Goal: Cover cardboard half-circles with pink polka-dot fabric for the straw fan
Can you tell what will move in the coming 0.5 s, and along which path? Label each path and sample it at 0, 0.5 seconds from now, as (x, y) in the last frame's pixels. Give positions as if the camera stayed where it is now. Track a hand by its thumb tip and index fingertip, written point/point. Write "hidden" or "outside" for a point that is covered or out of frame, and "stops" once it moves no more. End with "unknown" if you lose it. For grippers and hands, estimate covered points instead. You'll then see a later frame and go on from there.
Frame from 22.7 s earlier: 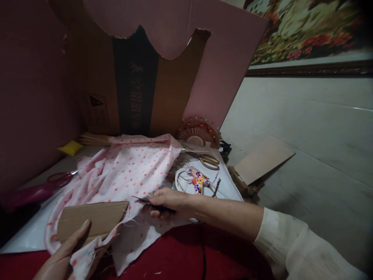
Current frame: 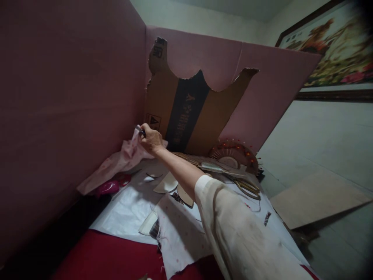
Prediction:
dark thread snips: (141, 131) (145, 155)
right hand: (142, 134)/(140, 131) (147, 163)/(146, 157)

